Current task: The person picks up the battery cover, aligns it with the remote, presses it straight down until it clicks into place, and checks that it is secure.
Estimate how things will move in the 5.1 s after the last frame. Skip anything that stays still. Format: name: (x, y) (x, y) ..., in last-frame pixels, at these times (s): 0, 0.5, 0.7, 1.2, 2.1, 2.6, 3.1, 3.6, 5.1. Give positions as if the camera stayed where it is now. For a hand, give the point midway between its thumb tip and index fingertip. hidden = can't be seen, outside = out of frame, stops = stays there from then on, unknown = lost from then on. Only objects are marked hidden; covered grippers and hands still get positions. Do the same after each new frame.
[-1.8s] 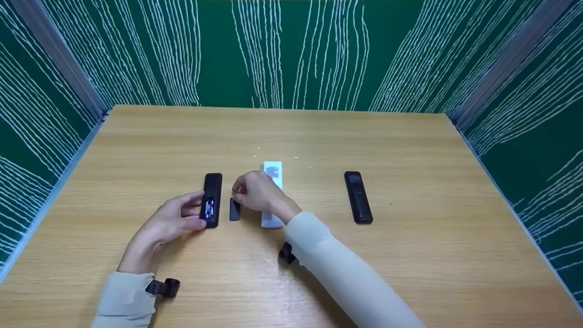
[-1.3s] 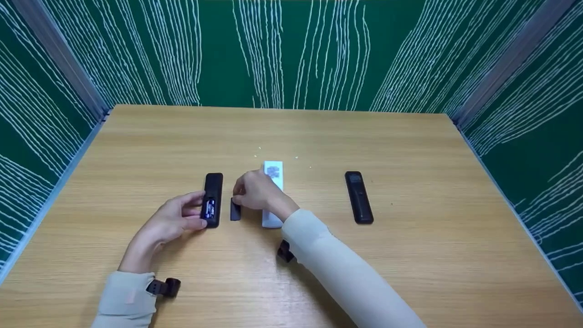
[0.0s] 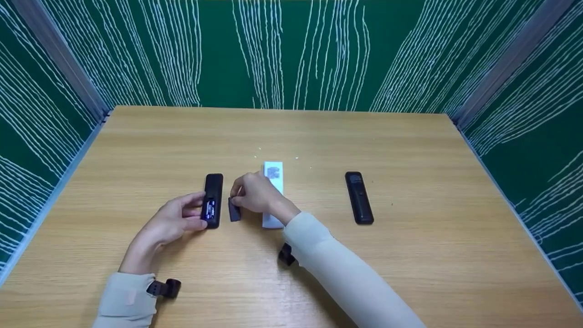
black battery cover: (234, 210) (231, 207) (227, 205) (218, 202) (211, 206) (210, 208) stops
right hand: (244, 198) (241, 193) (237, 191) (229, 187) (223, 189) (223, 192) (223, 193) stops

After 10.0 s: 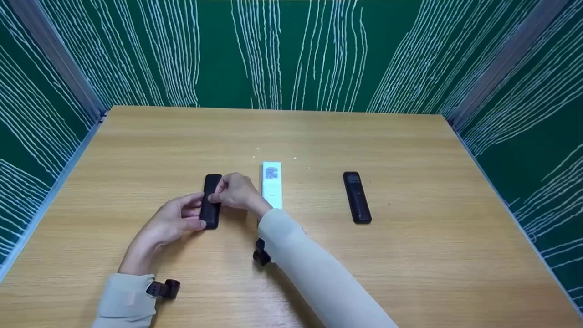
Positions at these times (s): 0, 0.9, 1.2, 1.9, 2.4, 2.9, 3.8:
right hand: (226, 196) (229, 198) (229, 199) (228, 202) stops

